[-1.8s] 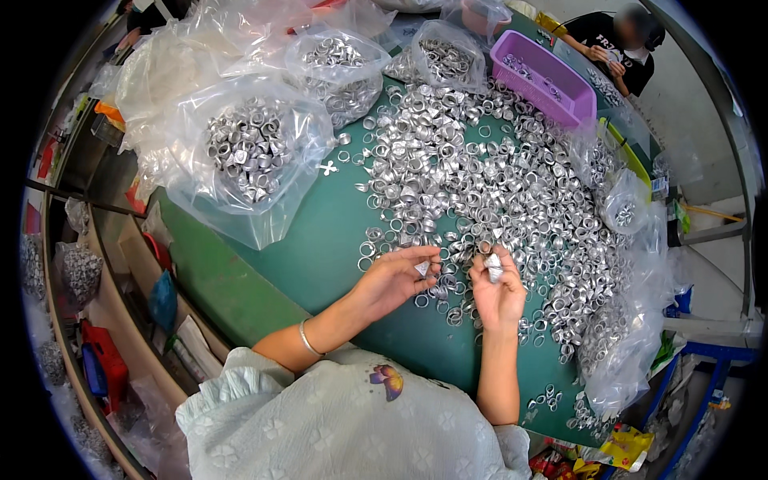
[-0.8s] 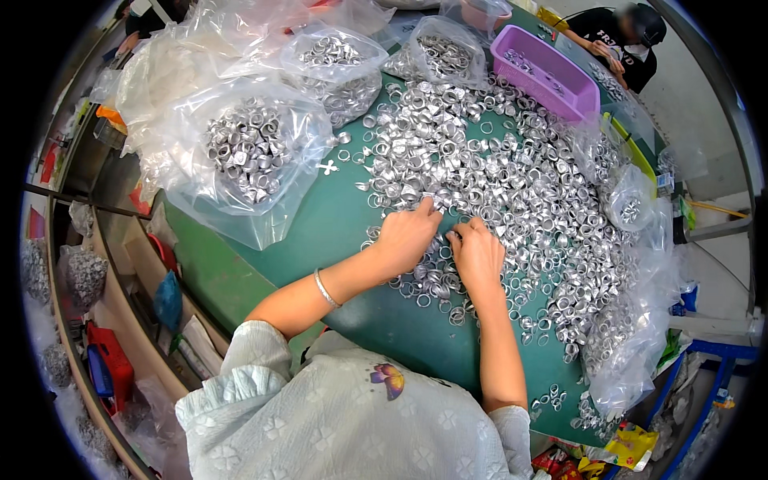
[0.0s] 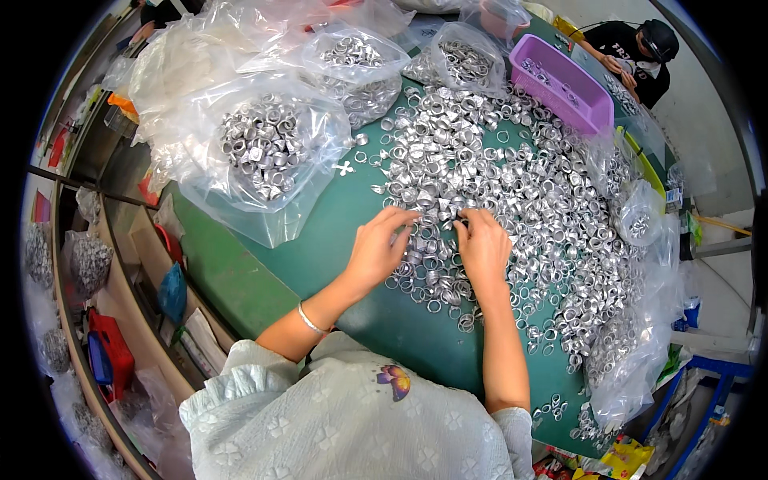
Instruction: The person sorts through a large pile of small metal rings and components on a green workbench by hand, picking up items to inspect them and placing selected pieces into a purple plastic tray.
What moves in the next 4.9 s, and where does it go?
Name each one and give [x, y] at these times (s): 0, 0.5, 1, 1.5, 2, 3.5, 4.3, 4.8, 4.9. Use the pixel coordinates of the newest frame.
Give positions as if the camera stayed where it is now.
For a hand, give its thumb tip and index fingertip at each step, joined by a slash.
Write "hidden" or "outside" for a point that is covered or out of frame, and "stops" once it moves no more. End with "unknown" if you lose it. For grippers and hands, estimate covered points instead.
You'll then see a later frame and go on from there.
handful of silver rings: [401, 233] [400, 246] [400, 261] [406, 244] [412, 226] [403, 245] [402, 232] [443, 266] [441, 264]
small bunch of silver rings: hidden hidden [480, 232] [488, 233] [495, 236] hidden [480, 241] hidden hidden
left hand: [412, 231]/[419, 222] [420, 200]/[427, 191] [411, 231]/[417, 248] [426, 189]/[426, 177] [419, 209]/[440, 204] [403, 213]/[417, 217] [409, 207]/[428, 214] [427, 233]/[451, 239] [425, 234]/[448, 240]
right hand: [459, 223]/[464, 216] [456, 230]/[464, 228] [478, 224]/[472, 215] [462, 207]/[469, 198] [502, 211]/[492, 216] [443, 198]/[455, 195] [491, 222]/[483, 215] [456, 246]/[458, 238] [442, 250]/[446, 240]

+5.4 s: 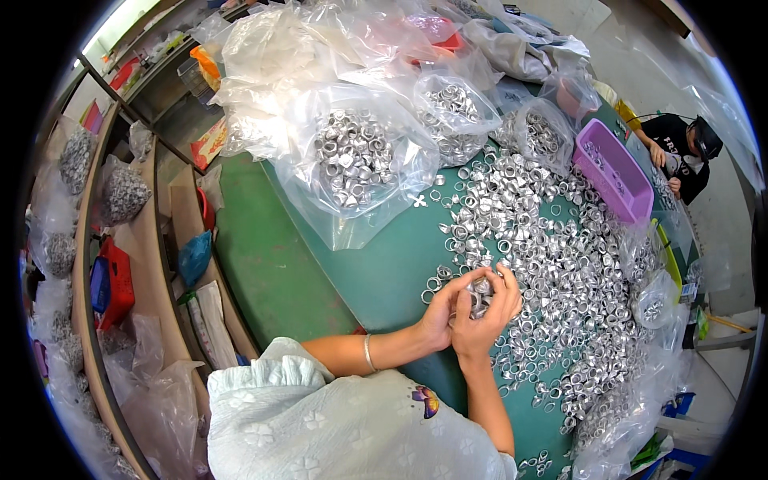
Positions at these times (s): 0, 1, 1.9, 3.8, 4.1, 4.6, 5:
handful of silver rings: [476, 298] [337, 121] hidden hidden hidden hidden hidden
handful of silver rings: hidden hidden hidden [409, 281] [420, 288] [437, 299] [461, 308]
left hand: [465, 276]/[486, 269] [342, 118]/[330, 106] [454, 320]/[473, 304] [422, 258]/[428, 277] [430, 276]/[433, 266] [452, 302]/[456, 299] [518, 331]/[522, 317]
right hand: [467, 289]/[490, 271] [471, 333]/[476, 347] [473, 372]/[494, 350] [502, 322]/[504, 307] [515, 345]/[507, 341] [543, 356]/[548, 349] [535, 330]/[548, 329]

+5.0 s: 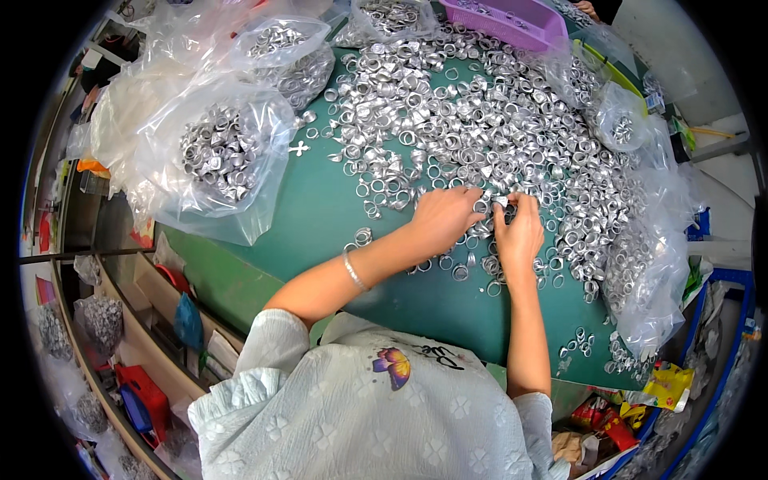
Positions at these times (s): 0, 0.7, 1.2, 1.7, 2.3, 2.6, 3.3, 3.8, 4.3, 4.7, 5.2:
handful of silver rings: [395, 227] [449, 219] [489, 199] [498, 204] [472, 233] [477, 236] [470, 244] [473, 263] [469, 299] [472, 318] [453, 343]
small bunch of silver rings: [502, 202] [552, 258] [557, 247] [562, 237] [571, 243] [564, 206] [541, 216] [565, 253] hidden hidden hidden
left hand: [476, 217]/[473, 199] [459, 197]/[475, 212] [500, 206]/[499, 197] [512, 196]/[514, 201] [486, 204]/[499, 219] [498, 216]/[506, 227] [493, 225]/[499, 232] [491, 237]/[507, 256] [476, 267]/[499, 276] [478, 291]/[497, 311] [473, 339]/[477, 350]
right hand: [497, 206]/[510, 198] [533, 246]/[544, 251] [543, 205]/[548, 202] [544, 227]/[545, 228] [581, 226]/[573, 223] [549, 194]/[547, 192] [538, 220]/[543, 211] [578, 235]/[566, 226] [465, 313]/[475, 284] [555, 236]/[561, 227] [526, 230]/[538, 213]

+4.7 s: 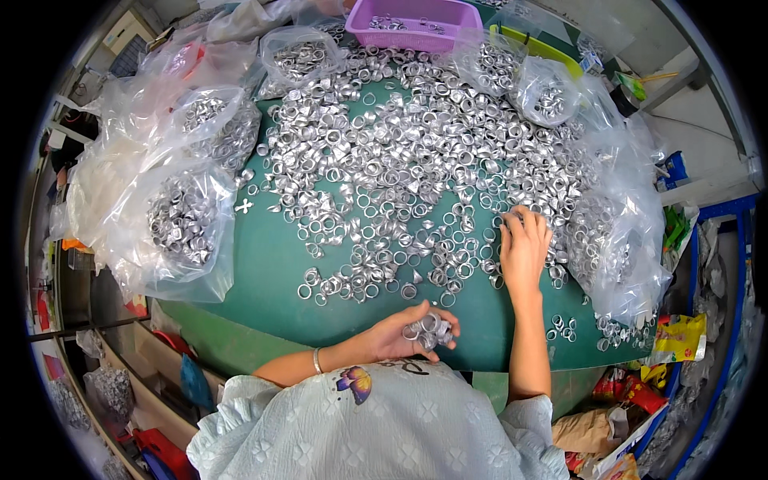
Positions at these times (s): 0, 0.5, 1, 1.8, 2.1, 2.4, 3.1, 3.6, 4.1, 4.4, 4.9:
handful of silver rings: [428, 331] [416, 359] [413, 360] [413, 352] [414, 350] [414, 350] [415, 351] [412, 347] stops
left hand: [428, 305]/[453, 319] [433, 351]/[442, 361] [430, 344]/[446, 360] [430, 334]/[444, 354] [429, 332]/[446, 349] [427, 331]/[446, 347] [424, 332]/[433, 347] [423, 326]/[429, 342] [423, 321]/[428, 339] stops
right hand: [503, 229]/[507, 219] [468, 233]/[476, 212] [428, 218]/[428, 204] [421, 220]/[423, 203] [418, 222]/[422, 208] [421, 220]/[428, 208] [457, 245]/[464, 235] [464, 251]/[468, 238] [454, 234]/[457, 220] [429, 199]/[424, 176] [425, 192]/[420, 181]

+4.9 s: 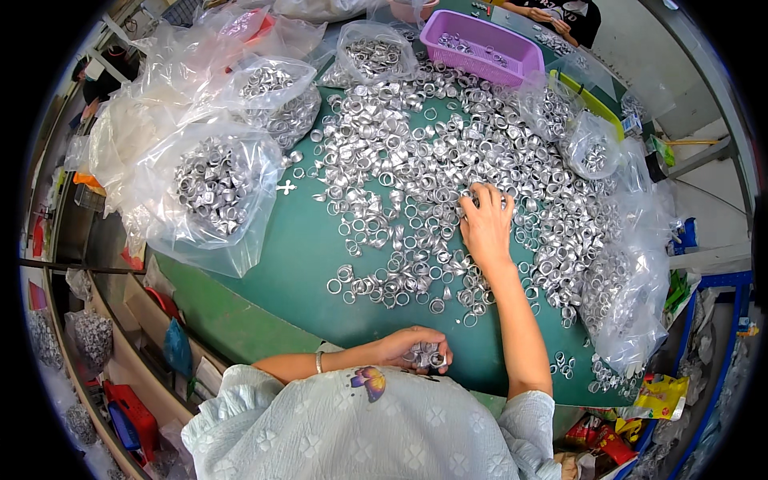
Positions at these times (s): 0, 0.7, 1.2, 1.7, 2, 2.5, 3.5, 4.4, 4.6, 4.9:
handful of silver rings: [428, 355] [426, 334] [424, 346] [428, 351] [426, 331] [424, 334] [422, 327] [422, 336] [418, 328] [416, 330]
silver ring: hidden hidden hidden [475, 202] [461, 258] hidden hidden hidden hidden hidden
silver ring: hidden hidden hidden hidden hidden hidden hidden [459, 218] [446, 270] hidden
left hand: [441, 334]/[440, 353] [430, 310]/[456, 319] [432, 331]/[455, 335] [437, 337]/[463, 335] [430, 312]/[458, 303] [424, 308]/[453, 313] [414, 300]/[444, 305] [422, 307]/[444, 324] [414, 299]/[447, 306] [409, 302]/[442, 312]
right hand: [467, 216]/[465, 204] [470, 251]/[473, 243] [472, 231]/[478, 222] [465, 203]/[471, 195] [469, 266]/[463, 260] [481, 230]/[475, 220] [461, 220]/[462, 212] [452, 218]/[457, 217] [455, 271]/[453, 264] [441, 233]/[439, 223]

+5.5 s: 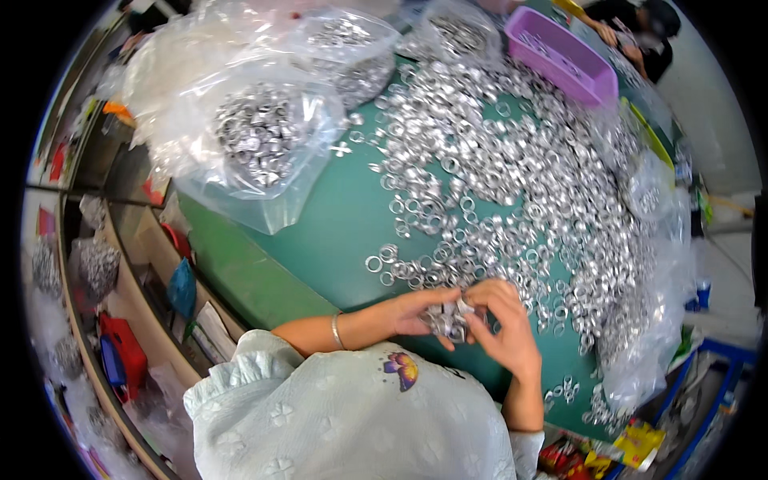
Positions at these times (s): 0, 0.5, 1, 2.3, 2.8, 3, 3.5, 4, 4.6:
handful of silver rings: [446, 319] [422, 317] hidden hidden hidden hidden hidden hidden hidden
heap of silver rings: hidden hidden hidden [537, 156] [532, 161] [532, 163] [525, 182] [503, 237] [494, 284]
left hand: [453, 290]/[477, 314] [419, 287]/[447, 301] [256, 106]/[238, 95] [534, 156]/[533, 136] [533, 161]/[530, 140] [534, 163]/[530, 141] [530, 176]/[524, 153] [515, 228]/[518, 205] [481, 273]/[506, 254]
right hand: [468, 318]/[473, 305] [472, 317]/[473, 299] [466, 309]/[465, 297] [542, 171]/[555, 158] [540, 170]/[551, 156] [538, 172]/[550, 157] [537, 176]/[544, 170] [518, 224]/[520, 216] [512, 291]/[529, 269]

